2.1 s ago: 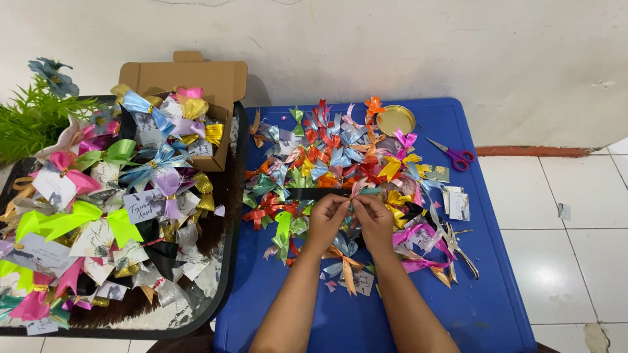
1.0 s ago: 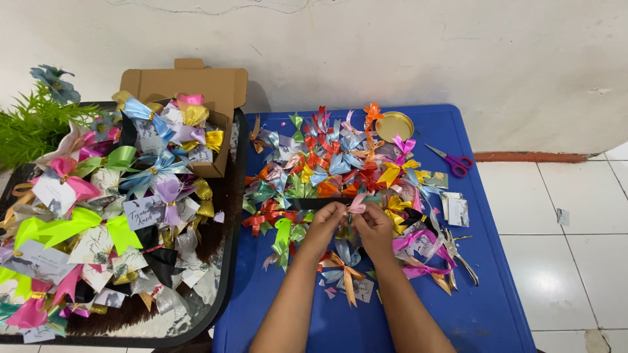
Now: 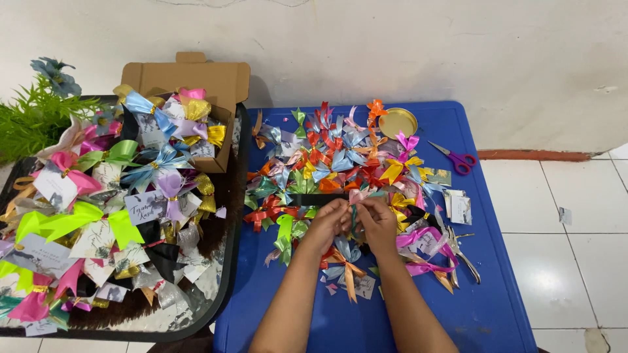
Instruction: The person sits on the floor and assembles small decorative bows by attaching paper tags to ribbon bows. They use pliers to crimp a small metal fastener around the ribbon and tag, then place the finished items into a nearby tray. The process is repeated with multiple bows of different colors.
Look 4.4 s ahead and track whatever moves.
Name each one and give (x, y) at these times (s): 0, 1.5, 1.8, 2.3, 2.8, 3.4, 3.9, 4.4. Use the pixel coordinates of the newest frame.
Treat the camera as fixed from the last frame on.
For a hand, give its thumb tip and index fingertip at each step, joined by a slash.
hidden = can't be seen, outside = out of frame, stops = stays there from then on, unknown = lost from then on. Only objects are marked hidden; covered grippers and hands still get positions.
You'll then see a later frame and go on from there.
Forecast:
light pink ribbon bow: (356, 198) (357, 196) (353, 197) (341, 190) (336, 189) (335, 187) (337, 188) (330, 186)
small printed paper tag: (459, 208) (459, 208) (459, 208) (459, 208) (459, 203) (473, 201) (414, 191) (362, 197)
left hand: (346, 205)/(349, 208) (350, 206)/(349, 202) (343, 202)/(345, 201) (338, 199)/(340, 198) (333, 195)/(334, 196) (333, 194)/(333, 194) stops
right hand: (358, 205)/(358, 203) (357, 205)/(358, 203) (352, 208)/(352, 204) (352, 206)/(348, 205) (454, 204)/(480, 196) (478, 197)/(479, 199) (416, 189)/(434, 184) (359, 200)/(363, 198)

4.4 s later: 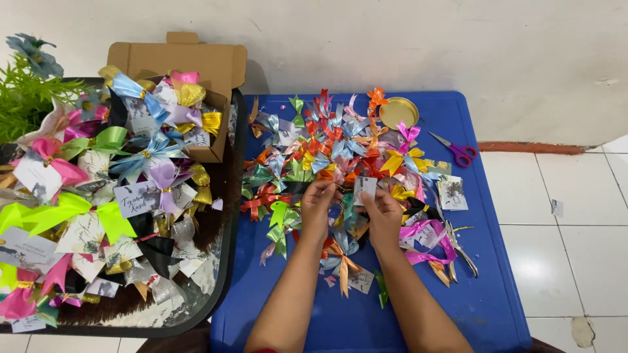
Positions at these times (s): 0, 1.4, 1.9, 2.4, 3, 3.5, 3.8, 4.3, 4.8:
light pink ribbon bow: (332, 178) (331, 179) (333, 177) (339, 181) (347, 182) (358, 198) (364, 205) (367, 214) (361, 219)
small printed paper tag: (365, 190) (349, 199) (346, 198) (344, 198) (346, 200) (352, 214) (354, 220) (355, 227) (359, 229)
left hand: (332, 186)/(332, 184) (325, 184)/(324, 181) (326, 185)/(325, 181) (338, 187)/(337, 184) (339, 189)/(340, 185) (350, 205)/(348, 198) (352, 210)/(351, 206) (353, 215)/(355, 214) (358, 223)/(357, 220)
right hand: (362, 193)/(366, 191) (347, 199)/(350, 203) (347, 201)/(349, 200) (347, 200)/(353, 199) (347, 203)/(352, 199) (361, 197)/(366, 192) (357, 205)/(363, 195) (361, 211)/(353, 205) (362, 211)/(364, 211)

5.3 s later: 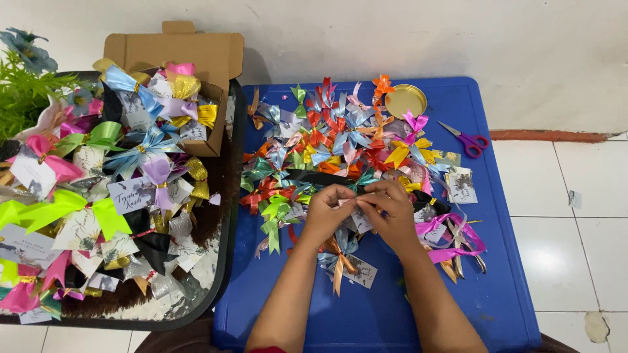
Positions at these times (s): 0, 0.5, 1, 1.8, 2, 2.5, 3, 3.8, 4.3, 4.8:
light pink ribbon bow: (353, 202) (356, 193) (356, 190) (357, 200) (355, 198) (356, 192) (359, 189) (428, 181) (441, 196) (385, 268)
small printed paper tag: (361, 221) (355, 218) (354, 213) (361, 216) (357, 215) (357, 211) (355, 211) (340, 201) stops
left hand: (355, 206)/(354, 197) (354, 195)/(359, 192) (350, 192)/(353, 188) (352, 201)/(353, 196) (352, 197)/(350, 188) (354, 200)/(344, 174) (352, 200)/(339, 173) (341, 192)/(345, 178) stops
right hand: (358, 202)/(357, 198) (358, 193)/(357, 192) (355, 194)/(359, 193) (360, 204)/(364, 199) (361, 202)/(364, 199) (363, 198)/(367, 198) (365, 194)/(368, 192) (432, 178)/(440, 180) (440, 214)/(444, 193) (397, 269)/(384, 259)

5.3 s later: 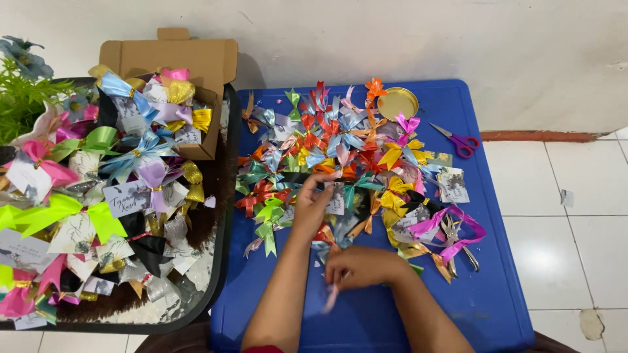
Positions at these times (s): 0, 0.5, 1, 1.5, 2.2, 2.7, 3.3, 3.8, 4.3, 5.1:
light pink ribbon bow: (334, 292) (344, 266) (351, 281) stops
metal hole punch pliers: (454, 238) (454, 238) (454, 238) (454, 238) (453, 238) (457, 244) (446, 238) (472, 233) (470, 236) (368, 200)
magenta ribbon strip: (448, 226) (448, 226) (448, 226) (448, 226) (448, 226) (429, 260) (426, 261) (422, 276) stops
left hand: (333, 189)/(333, 177) (332, 191)/(335, 185) (330, 184)/(333, 179) (334, 184)/(335, 177) (337, 188)/(335, 180) (337, 189)/(336, 180) (337, 187)/(339, 182) (338, 189)/(337, 180) (337, 190)/(336, 182) (334, 179)/(320, 166)
right hand: (342, 287)/(332, 283) (350, 263)/(345, 259) (412, 210)/(407, 201) (446, 144)/(462, 133) (457, 229)/(465, 225) (472, 243)/(449, 232) (440, 241)/(450, 234) (467, 231)/(474, 225) (473, 225)/(478, 215) (384, 176)/(359, 169)

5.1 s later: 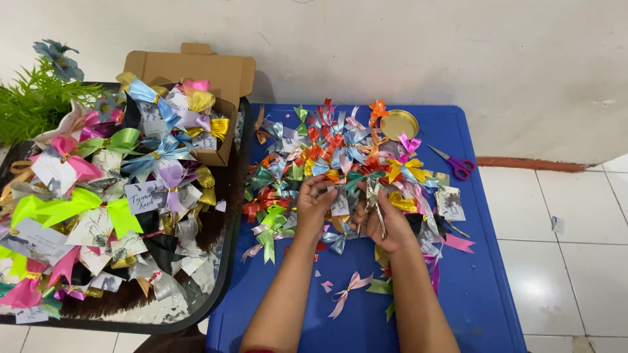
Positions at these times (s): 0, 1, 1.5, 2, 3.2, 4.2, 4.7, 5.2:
small printed paper tag: (339, 201) (337, 185) (328, 181) (326, 181) (329, 184) stops
metal hole punch pliers: (372, 206) (392, 200) (375, 199) (363, 197) stops
left hand: (335, 190)/(323, 177) (337, 189)/(335, 184) (329, 190)/(324, 181) (324, 188)/(320, 182) (328, 191)/(324, 183) stops
right hand: (383, 188)/(359, 181) (402, 196)/(381, 180) (366, 212)/(367, 194) (364, 218)/(366, 198) (358, 216)/(362, 201) (378, 204)/(366, 208) (369, 214)/(366, 201) (368, 216)/(365, 202)

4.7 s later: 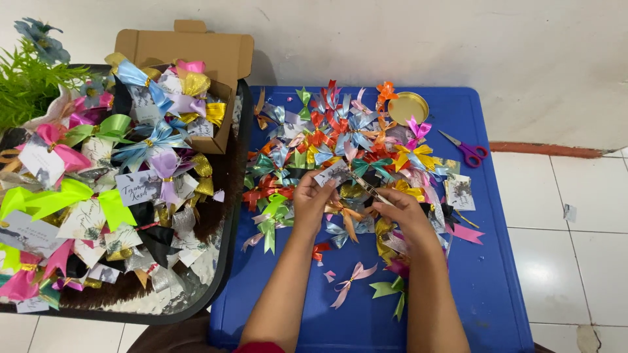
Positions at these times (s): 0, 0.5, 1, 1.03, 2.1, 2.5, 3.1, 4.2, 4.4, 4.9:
left hand: (331, 182)/(326, 174) (334, 184)/(330, 176) (339, 187)/(338, 183) (340, 187)/(339, 184) (339, 185)/(340, 183) (340, 186)/(342, 183) (341, 187)/(342, 184) (342, 187)/(344, 183) (342, 187)/(343, 183) (388, 234)/(376, 190)
right hand: (376, 206)/(373, 193) (375, 208)/(372, 193) (365, 205)/(373, 185) (364, 205)/(373, 185) (369, 203)/(377, 189) (373, 201)/(380, 190) (375, 205)/(379, 193) (376, 203)/(379, 192) (372, 203)/(375, 194) (361, 200)/(362, 197)

